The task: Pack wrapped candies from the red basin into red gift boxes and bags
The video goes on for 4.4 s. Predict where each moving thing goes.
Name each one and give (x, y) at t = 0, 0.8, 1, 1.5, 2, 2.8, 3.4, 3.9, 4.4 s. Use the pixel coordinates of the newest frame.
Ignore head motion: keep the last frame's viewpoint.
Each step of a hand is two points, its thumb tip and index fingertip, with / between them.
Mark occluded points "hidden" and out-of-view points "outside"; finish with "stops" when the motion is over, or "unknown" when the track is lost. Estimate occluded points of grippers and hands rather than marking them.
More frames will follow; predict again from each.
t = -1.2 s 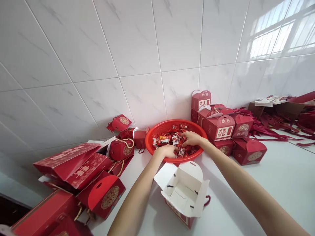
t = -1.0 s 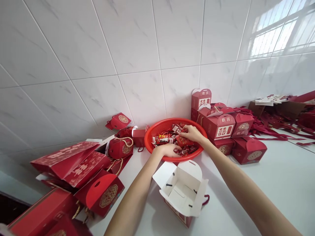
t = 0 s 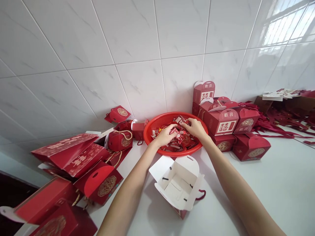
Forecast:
left hand: (177, 132)/(180, 125) (174, 137)/(180, 128) (174, 152)/(179, 147) (177, 139)/(176, 140) (177, 128)/(175, 132) (179, 152)/(181, 154) (179, 136)/(180, 140) (177, 129)/(179, 124) (182, 129)/(178, 128)
right hand: (181, 123)/(185, 127) (180, 129)/(183, 127) (183, 127)/(186, 124) (183, 124)/(181, 124) (181, 124)/(179, 124) (180, 125)/(179, 125) (182, 122)/(181, 121) (180, 124)/(179, 124) (178, 130)/(179, 129)

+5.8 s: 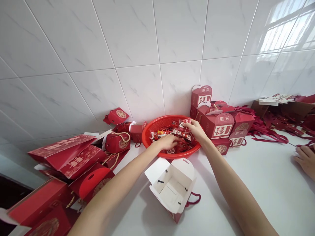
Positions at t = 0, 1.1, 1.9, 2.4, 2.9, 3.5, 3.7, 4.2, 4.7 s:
red gift box with white label and red cord: (172, 189) (172, 189) (172, 189) (175, 194) (173, 193) (171, 193) (165, 194) (164, 200) (167, 199)
handful of red wrapped candies: (185, 123) (185, 121) (180, 146) (174, 168) (171, 194) hidden hidden hidden hidden
left hand: (176, 143)/(181, 145) (168, 148)/(170, 147) (161, 172)/(168, 164) (154, 183)/(159, 174) unknown
right hand: (183, 124)/(184, 124) (182, 121)/(183, 122) (173, 156)/(171, 155) (173, 178)/(171, 178) (206, 170)/(201, 170) (178, 180)/(178, 171) (182, 183)/(175, 174) (176, 197)/(175, 202) (178, 205)/(172, 180)

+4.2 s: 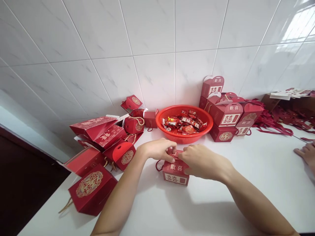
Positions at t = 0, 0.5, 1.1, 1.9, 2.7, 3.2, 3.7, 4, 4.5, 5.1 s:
red gift box with white label and red cord: (176, 168) (178, 167) (206, 165) hidden (252, 136) stops
red gift box with gold emblem and tan cord: (122, 155) (122, 155) (122, 155) (122, 155) (122, 155) (128, 154) (172, 172) (186, 171) (183, 181) (185, 178)
left hand: (173, 161)/(172, 156) (176, 163)/(174, 156) (210, 167)/(207, 159) (198, 182)/(201, 171) (119, 150)/(110, 151) (126, 152)/(114, 157) (166, 156)/(162, 160) (179, 144)/(181, 146) (187, 155)/(182, 159) (168, 171)/(180, 158)
right hand: (188, 163)/(187, 167) (189, 168)/(183, 154) (201, 172)/(207, 151) unknown

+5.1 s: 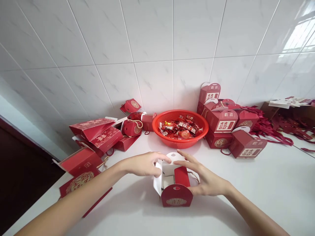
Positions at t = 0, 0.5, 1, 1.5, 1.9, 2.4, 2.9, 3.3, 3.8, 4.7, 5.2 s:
red gift box with gold emblem and tan cord: (175, 184) (177, 186) (173, 177) (174, 170) (177, 164) (175, 164) stops
long red snack packet with white lettering: hidden hidden hidden hidden hidden hidden hidden hidden (197, 112) (213, 140) (212, 142)
left hand: (157, 175)/(172, 163) (158, 179)/(174, 163) (165, 165)/(172, 154) (167, 189)/(172, 152) (179, 176)/(176, 146) (180, 134)/(175, 135) (186, 124)/(181, 128) (185, 117)/(182, 116) (192, 107)/(194, 107) (189, 128)/(188, 128) (186, 132)/(188, 132)
right hand: (183, 195)/(172, 164) (186, 195)/(178, 170) (185, 176)/(185, 168) (183, 178)/(179, 153) (193, 154)/(187, 146) (197, 146)/(192, 148) (193, 150)/(190, 151) (197, 147)/(194, 147) (206, 140)/(202, 138) (209, 139)/(202, 143) (208, 140)/(202, 144)

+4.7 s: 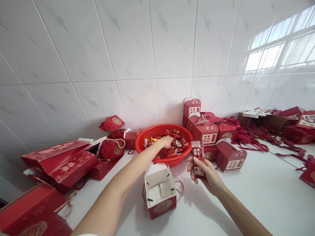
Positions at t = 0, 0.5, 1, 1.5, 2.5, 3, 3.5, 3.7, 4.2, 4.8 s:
long red snack packet with white lettering: (198, 158) (198, 160) (197, 160) (197, 160) (196, 161) (196, 161) (194, 161) stops
left hand: (177, 144)/(175, 143) (173, 149)/(175, 149) (171, 158)/(173, 153) (173, 143)/(171, 144) unknown
right hand: (194, 158)/(188, 162) (193, 159)/(189, 163) (191, 160)/(187, 163) (192, 160)/(190, 166) (190, 162)/(188, 165) (190, 161)/(189, 166) (188, 163)/(189, 168) (188, 163)/(188, 168) (188, 163)/(187, 166) (186, 165)/(186, 169)

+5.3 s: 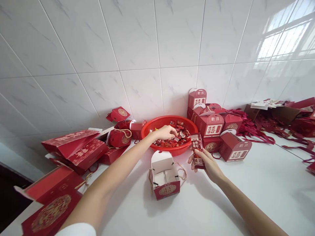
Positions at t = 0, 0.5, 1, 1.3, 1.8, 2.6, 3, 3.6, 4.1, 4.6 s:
red gift box with gold emblem and tan cord: (165, 177) (165, 177) (165, 177) (165, 178) (166, 179) (169, 177) (169, 178) (167, 178) (166, 181) (158, 185)
long red snack packet with white lettering: (198, 151) (197, 151) (197, 150) (182, 154) (154, 172) (167, 173) (166, 176) (168, 174) hidden hidden
few small wrapped candies: (176, 136) (177, 135) (164, 178) (164, 178) (164, 178) (164, 178) (164, 178) (164, 178) hidden hidden
left hand: (174, 137)/(177, 137) (176, 138)/(178, 135) (160, 162)/(163, 160) (151, 176)/(156, 166) (147, 187)/(156, 168) (151, 187)/(158, 169) (151, 187)/(157, 169) (152, 179)/(154, 165) (160, 192)/(163, 167) (152, 184)/(153, 165)
right hand: (195, 148)/(192, 151) (196, 147)/(192, 151) (197, 147)/(192, 149) (185, 149)/(182, 145) (158, 164)/(161, 163) (173, 165)/(169, 165) (170, 169)/(170, 173) (175, 158)/(175, 153) (165, 188)/(162, 171) (160, 184)/(161, 160)

